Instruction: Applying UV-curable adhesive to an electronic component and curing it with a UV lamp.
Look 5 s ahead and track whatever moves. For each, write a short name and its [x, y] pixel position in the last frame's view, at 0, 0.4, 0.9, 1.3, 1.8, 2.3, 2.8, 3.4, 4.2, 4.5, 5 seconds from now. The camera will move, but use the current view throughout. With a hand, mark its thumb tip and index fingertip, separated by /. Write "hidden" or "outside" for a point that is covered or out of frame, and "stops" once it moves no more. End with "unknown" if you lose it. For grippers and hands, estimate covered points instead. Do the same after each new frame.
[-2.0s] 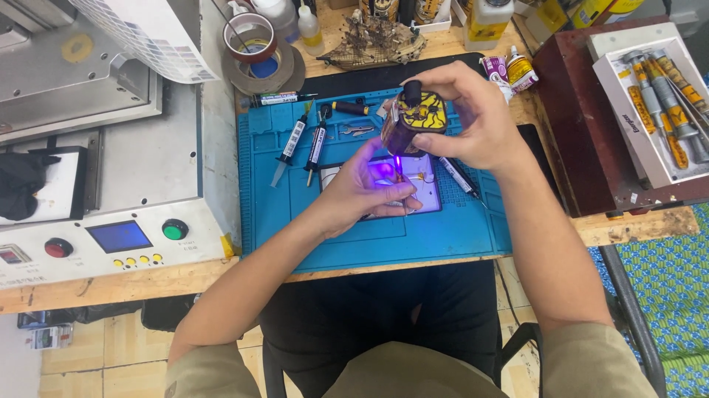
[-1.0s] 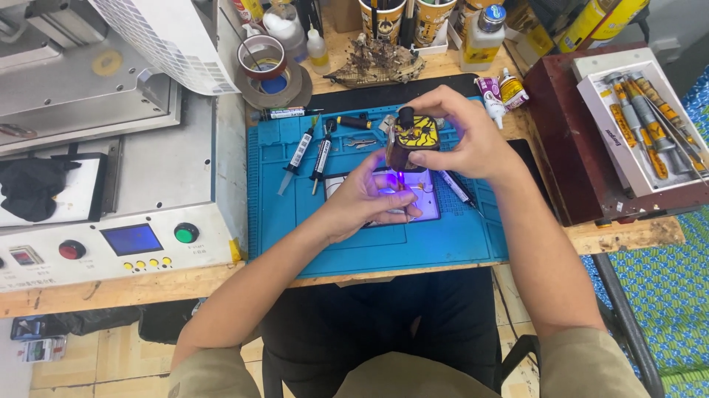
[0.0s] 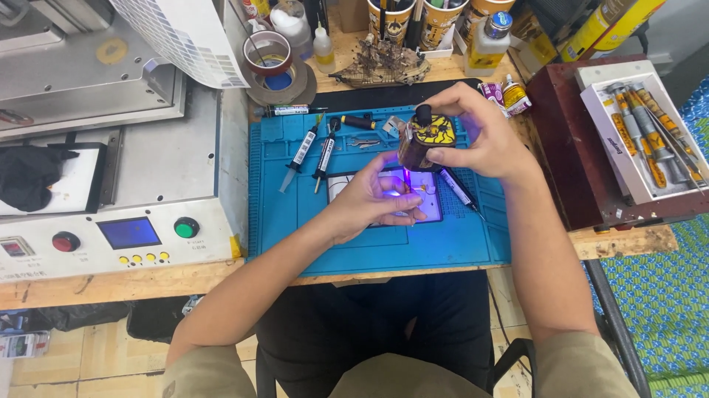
right hand: [428, 153]/[428, 103] [426, 159]/[425, 109] [429, 155]/[428, 104] [431, 155]/[430, 105] [428, 160]/[428, 108] [427, 158]/[427, 107] [426, 169]/[424, 115] [438, 157]/[442, 116] [436, 161]/[442, 116] [433, 164]/[439, 120] [429, 170]/[429, 126]

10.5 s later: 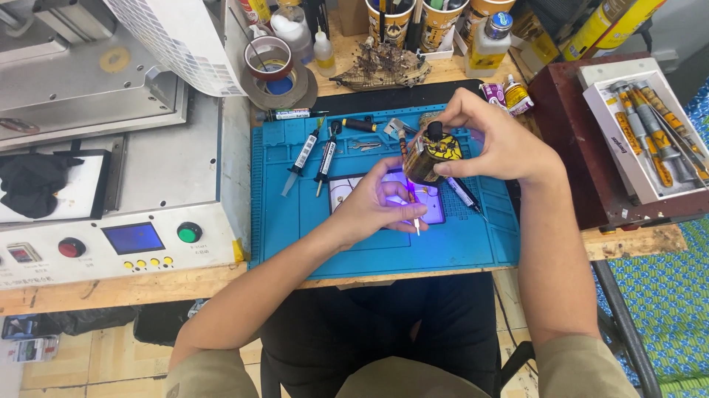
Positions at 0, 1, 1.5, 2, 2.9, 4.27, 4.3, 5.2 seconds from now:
right hand: [428, 175]/[432, 123] [427, 173]/[431, 124] [437, 164]/[446, 122] [439, 162]/[448, 121] [428, 177]/[431, 127] [435, 173]/[439, 127] [435, 172]/[441, 126] [446, 165]/[458, 122]

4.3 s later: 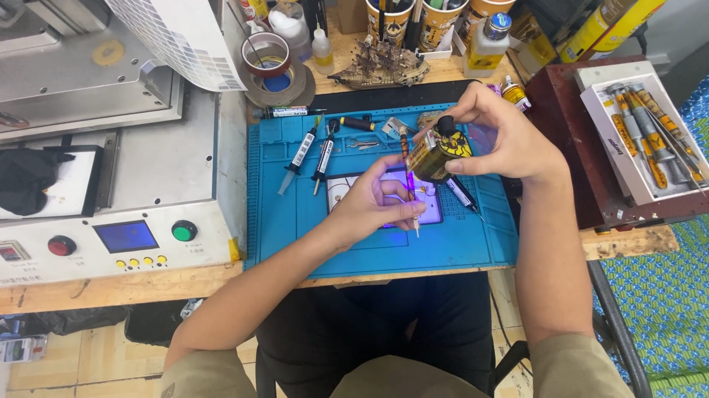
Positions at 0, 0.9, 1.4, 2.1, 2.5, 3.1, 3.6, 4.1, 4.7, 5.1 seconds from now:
right hand: [435, 171]/[441, 125] [446, 164]/[459, 122] [438, 172]/[447, 119] [439, 159]/[448, 109] [437, 163]/[443, 113] [436, 164]/[439, 118] [430, 161]/[439, 112] [431, 167]/[436, 120] stops

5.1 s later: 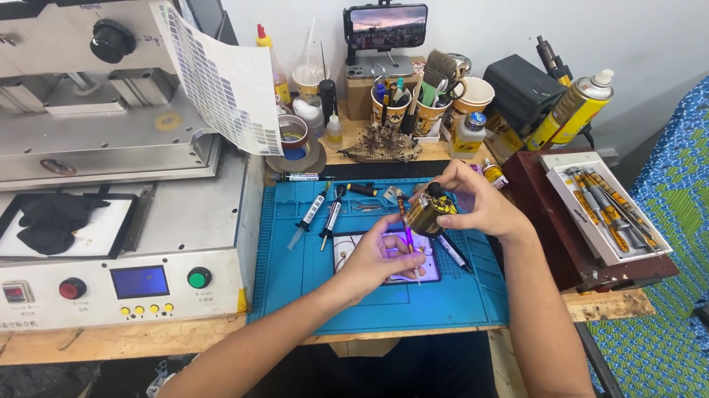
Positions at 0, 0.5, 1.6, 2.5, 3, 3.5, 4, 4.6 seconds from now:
right hand: [430, 224]/[431, 188] [433, 227]/[432, 191] [444, 221]/[451, 181] [435, 228]/[436, 190] [431, 232]/[432, 193] [432, 226]/[435, 187] [436, 230]/[436, 189] [431, 230]/[431, 192]

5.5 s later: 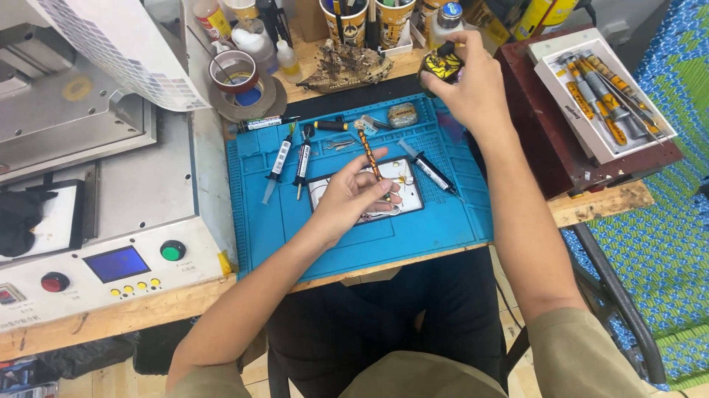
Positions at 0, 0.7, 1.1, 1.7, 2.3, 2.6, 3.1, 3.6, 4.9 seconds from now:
black and yellow UV lamp: [441, 69] [425, 69] stops
orange patterned tool with skull top: [374, 166] [383, 164] [389, 163] [387, 160] [376, 154] [370, 151] [362, 143] [358, 145] [364, 154]
black adhesive syringe with white label: [432, 172] [432, 172] [432, 172] [432, 172] [445, 129] [456, 101] [438, 94] [463, 146] [465, 174]
left hand: [389, 184]/[386, 151] [396, 188]/[397, 147] [394, 185]/[396, 151] [401, 204]/[397, 143] [385, 203]/[384, 143] [381, 196]/[380, 138] [380, 190]/[372, 129] [369, 180]/[371, 131] [379, 196]/[379, 144]
right hand: [421, 77]/[446, 40] [415, 76]/[421, 47] [424, 59]/[431, 52] [422, 158]/[426, 142] [438, 135]/[419, 112] [480, 83]/[462, 89] [466, 67]/[461, 121] [472, 115]/[489, 164] [441, 177]/[475, 193]

